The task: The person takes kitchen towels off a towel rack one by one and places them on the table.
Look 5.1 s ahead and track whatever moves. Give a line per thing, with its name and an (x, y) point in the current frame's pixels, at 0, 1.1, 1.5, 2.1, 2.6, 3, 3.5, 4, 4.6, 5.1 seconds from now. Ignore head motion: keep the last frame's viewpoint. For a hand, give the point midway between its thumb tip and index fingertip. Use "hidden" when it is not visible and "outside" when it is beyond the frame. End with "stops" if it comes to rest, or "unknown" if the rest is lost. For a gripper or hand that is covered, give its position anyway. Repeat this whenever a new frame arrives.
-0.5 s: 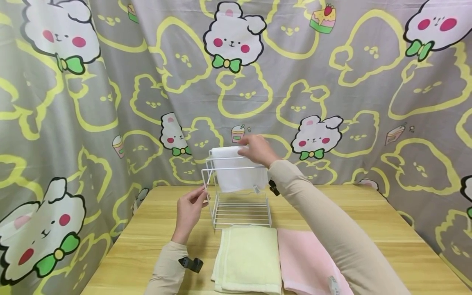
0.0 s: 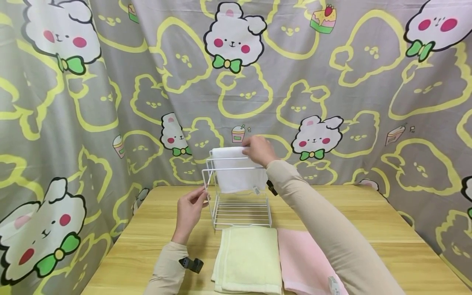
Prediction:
white kitchen towel: (239, 170) (240, 159) (240, 152) (246, 146) (254, 142) (259, 150) (274, 155) (289, 170) (309, 201) (306, 210)
right hand: (242, 149) (243, 137) (247, 129) (256, 127) (267, 125) (279, 131) (295, 137) (310, 149) (322, 167) (316, 181)

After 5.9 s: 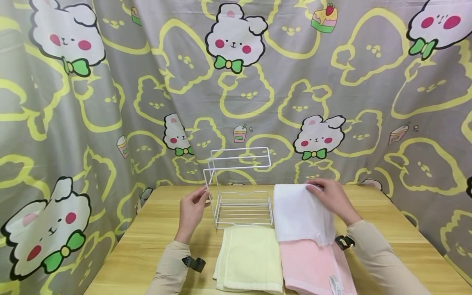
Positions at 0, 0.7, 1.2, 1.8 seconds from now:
right hand: (308, 185) (298, 190) (304, 190) (313, 193)

